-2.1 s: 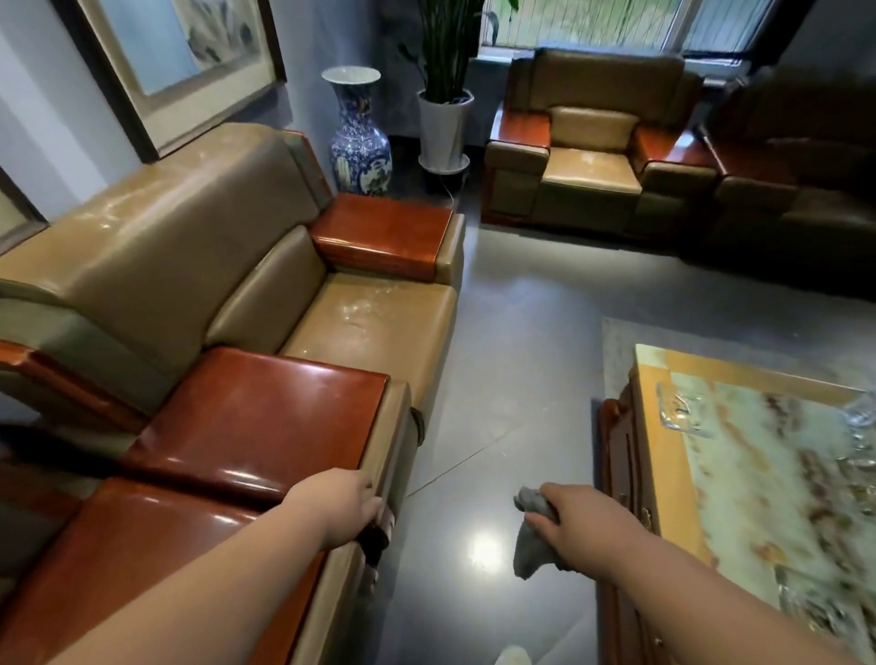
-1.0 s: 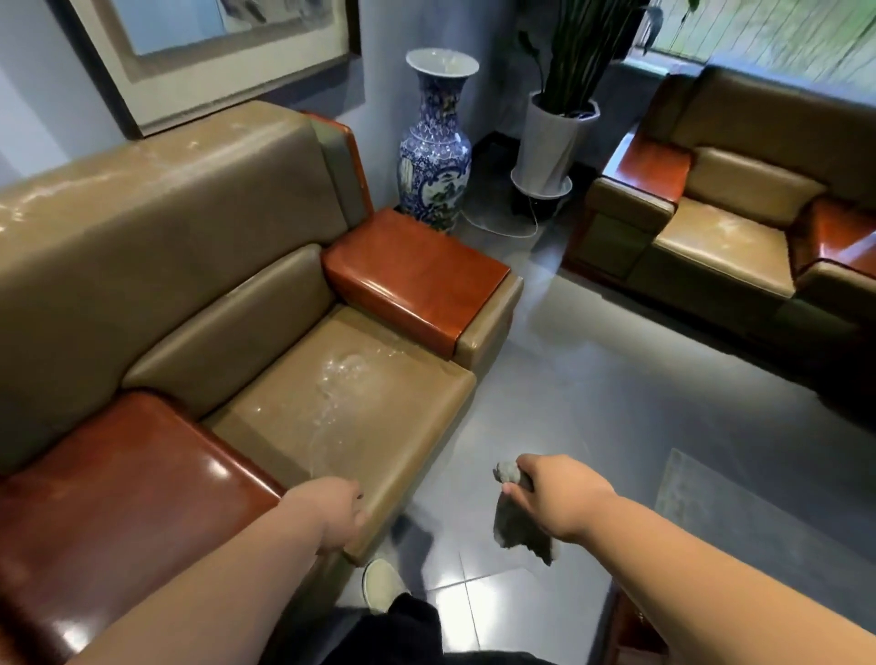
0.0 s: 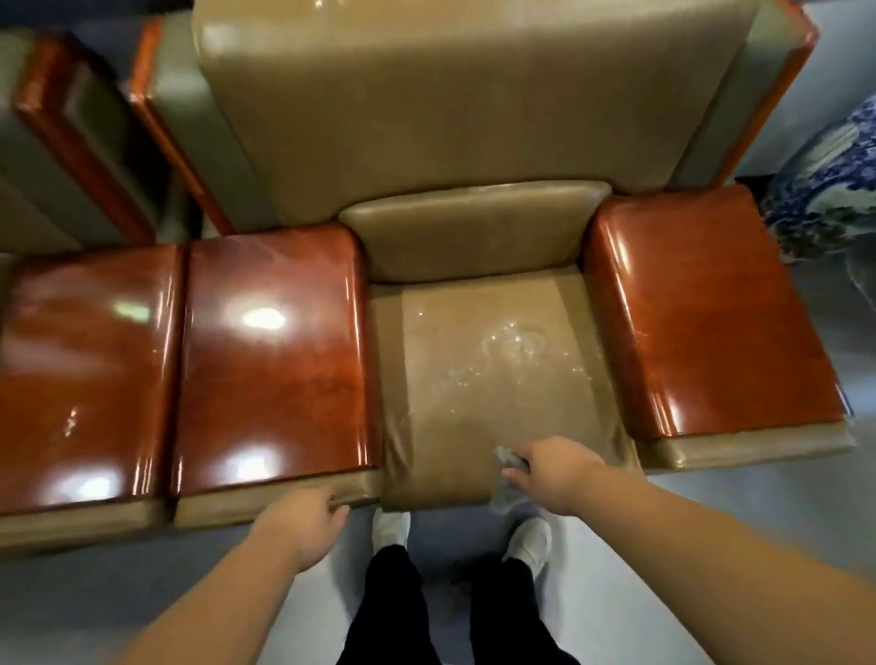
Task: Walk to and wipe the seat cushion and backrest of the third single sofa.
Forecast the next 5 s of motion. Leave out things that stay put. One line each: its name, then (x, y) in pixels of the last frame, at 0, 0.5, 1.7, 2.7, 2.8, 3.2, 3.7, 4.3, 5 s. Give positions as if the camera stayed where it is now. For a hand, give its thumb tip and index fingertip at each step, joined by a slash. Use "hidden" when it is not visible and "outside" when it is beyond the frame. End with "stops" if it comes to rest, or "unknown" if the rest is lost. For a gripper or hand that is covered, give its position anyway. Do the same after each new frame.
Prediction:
grey cleaning cloth: (511, 483) (442, 445) (428, 426) (460, 431) (456, 437) (466, 433) (542, 430) (556, 422) (515, 435)
left hand: (346, 504)/(335, 498) (373, 434)/(361, 402) (369, 429)/(358, 382) (369, 424)/(360, 382) (369, 424)/(360, 381) (368, 424)/(359, 383) (437, 431)/(425, 397) (450, 424)/(421, 399) (450, 423)/(422, 399)
right hand: (503, 468)/(519, 468) (440, 430)/(454, 435) (409, 432)/(407, 398) (439, 425)/(455, 395) (434, 431)/(455, 402) (448, 428)/(458, 396) (533, 421)/(542, 393) (540, 409)/(561, 385) (490, 444)/(493, 409)

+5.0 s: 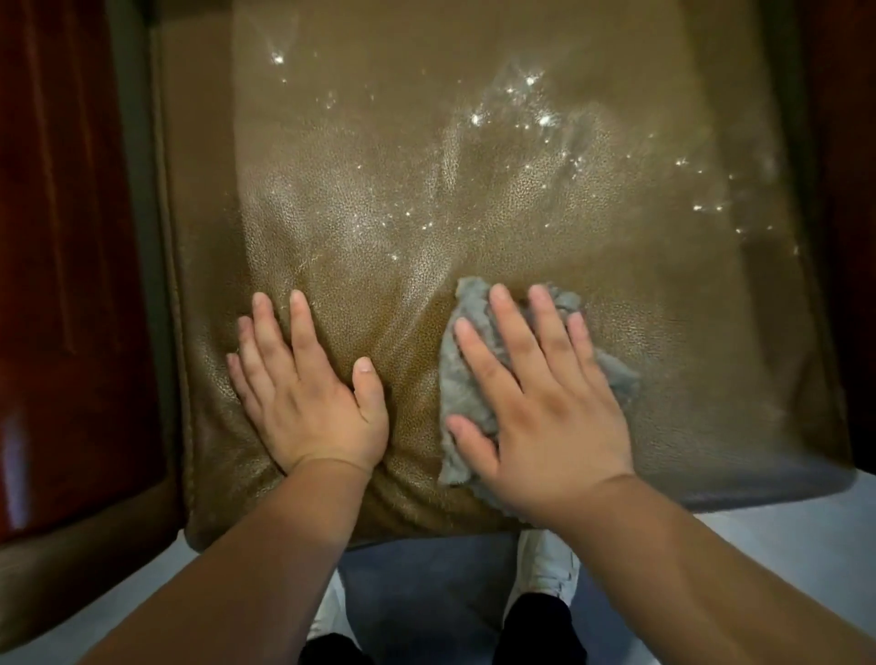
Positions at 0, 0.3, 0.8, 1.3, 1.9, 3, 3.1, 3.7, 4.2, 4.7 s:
grey cleaning cloth: (523, 391) (734, 368) (734, 338) (660, 275) (612, 271) (564, 88) (475, 173) (444, 227) (615, 196) (672, 64)
left hand: (357, 357)/(282, 299) (356, 357)/(283, 300) (383, 306)/(293, 274) (396, 312)/(306, 277) (399, 315)/(307, 278) (391, 313)/(304, 279) (391, 313)/(304, 279) (390, 324)/(307, 278) (409, 260)/(333, 217) (493, 122)/(454, 57)
right hand: (455, 412)/(466, 320) (699, 341)/(757, 271) (695, 292)/(771, 231) (601, 250)/(657, 173) (556, 286)/(561, 186) (502, 63)/outside (422, 184)/(416, 116) (428, 256)/(375, 219) (571, 227)/(541, 151) (638, 12)/outside

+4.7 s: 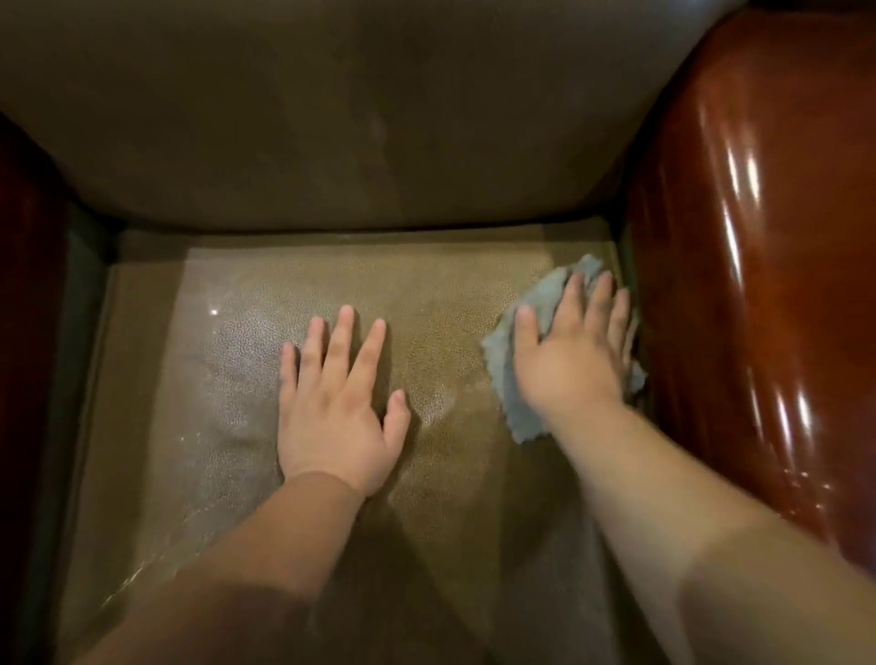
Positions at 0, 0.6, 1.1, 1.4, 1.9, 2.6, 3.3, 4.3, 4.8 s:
grey cleaning cloth: (558, 347) (497, 300) (431, 323) (468, 295) (355, 306) (219, 382) (173, 296) (168, 524) (232, 588)
left hand: (396, 390)/(372, 324) (397, 396)/(374, 326) (397, 397)/(356, 326) (276, 409)/(257, 344) (177, 438)/(123, 393) (170, 436)/(103, 393) (187, 441)/(123, 396) (160, 646)/(81, 599) (170, 647)/(124, 573)
right hand: (526, 310)/(584, 273) (456, 263)/(516, 230) (381, 306)/(413, 246) (423, 261)/(496, 242) (292, 274)/(364, 239) (178, 407)/(163, 348) (102, 309)/(106, 248) (107, 569)/(91, 493) (180, 639)/(165, 546)

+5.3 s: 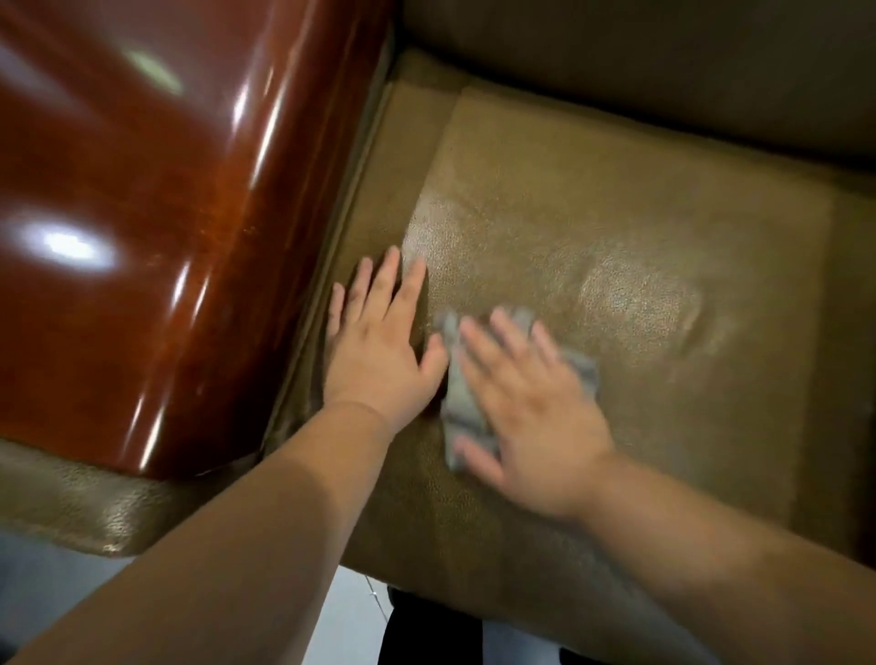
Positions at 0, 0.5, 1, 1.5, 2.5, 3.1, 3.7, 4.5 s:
grey cleaning cloth: (509, 391) (582, 349) outside hidden hidden hidden hidden hidden
left hand: (432, 339)/(415, 263) (509, 366)/(491, 287) outside unknown
right hand: (462, 436)/(461, 349) (535, 379)/(532, 313) outside unknown

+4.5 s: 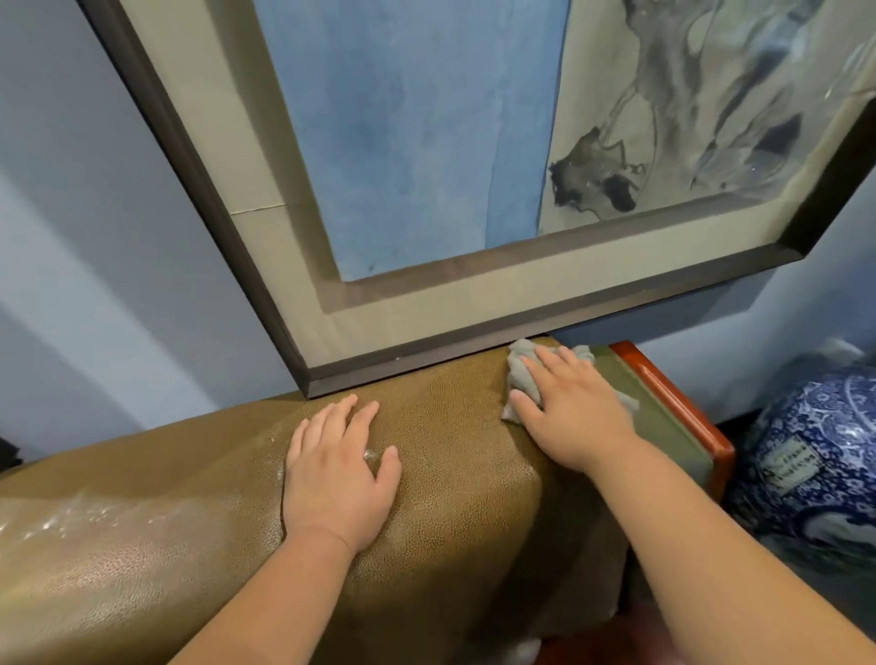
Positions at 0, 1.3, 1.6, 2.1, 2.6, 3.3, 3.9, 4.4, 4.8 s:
grey cleaning cloth: (558, 388) (446, 424) (308, 475) (249, 481) (251, 432) (295, 499) (454, 486) (291, 508) (111, 582)
left hand: (389, 442)/(372, 407) (192, 501)/(191, 472) (200, 501)/(195, 470) (190, 507)/(193, 472) (184, 502)/(188, 472) (191, 508)/(186, 468) (182, 509)/(184, 474) outside outside
right hand: (515, 387)/(526, 348) (404, 437)/(415, 386) (258, 495)/(269, 430) (202, 503)/(207, 444) (206, 440)/(224, 395) (252, 530)/(254, 457) (405, 520)/(421, 450) (226, 550)/(278, 462) (29, 663)/(101, 533)

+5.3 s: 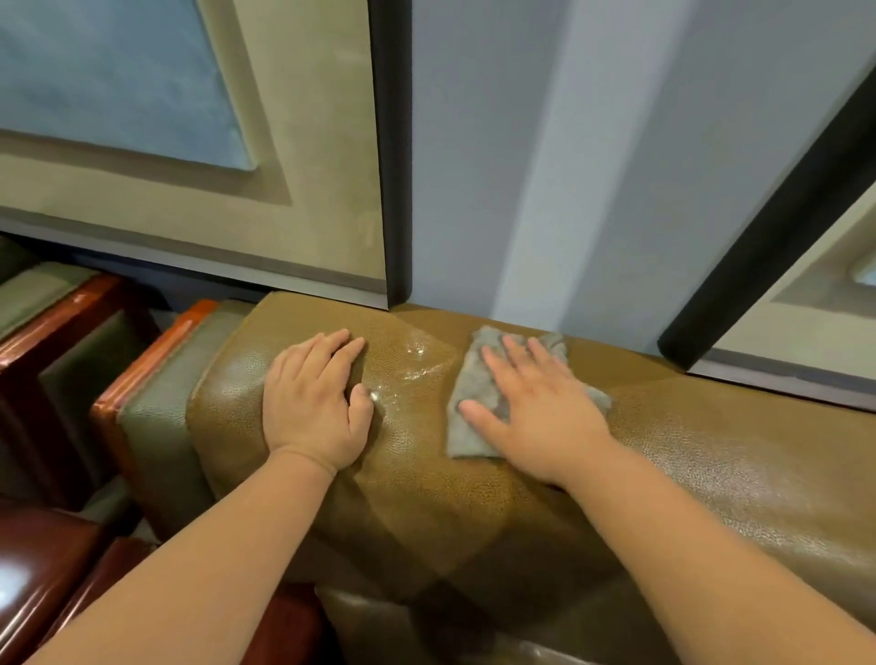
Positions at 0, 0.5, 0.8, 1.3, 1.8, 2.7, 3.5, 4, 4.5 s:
grey cleaning cloth: (511, 392) (486, 347) (411, 373) (418, 393) (401, 414) (290, 336) (294, 337) (287, 324) (238, 394)
left hand: (360, 382)/(353, 349) (361, 383)/(354, 350) (362, 378)/(354, 353) (359, 374)/(352, 348) (293, 377)/(294, 338) (270, 391)/(249, 339) (272, 393)/(245, 339) (166, 389)/(175, 352) (165, 396)/(170, 364)
right hand: (464, 402)/(489, 342) (441, 345)/(459, 305) (372, 391)/(372, 334) (381, 426)/(371, 360) (356, 453)/(354, 375) (254, 365)/(253, 310) (255, 353)/(261, 301) (245, 346)/(253, 297) (204, 448)/(179, 388)

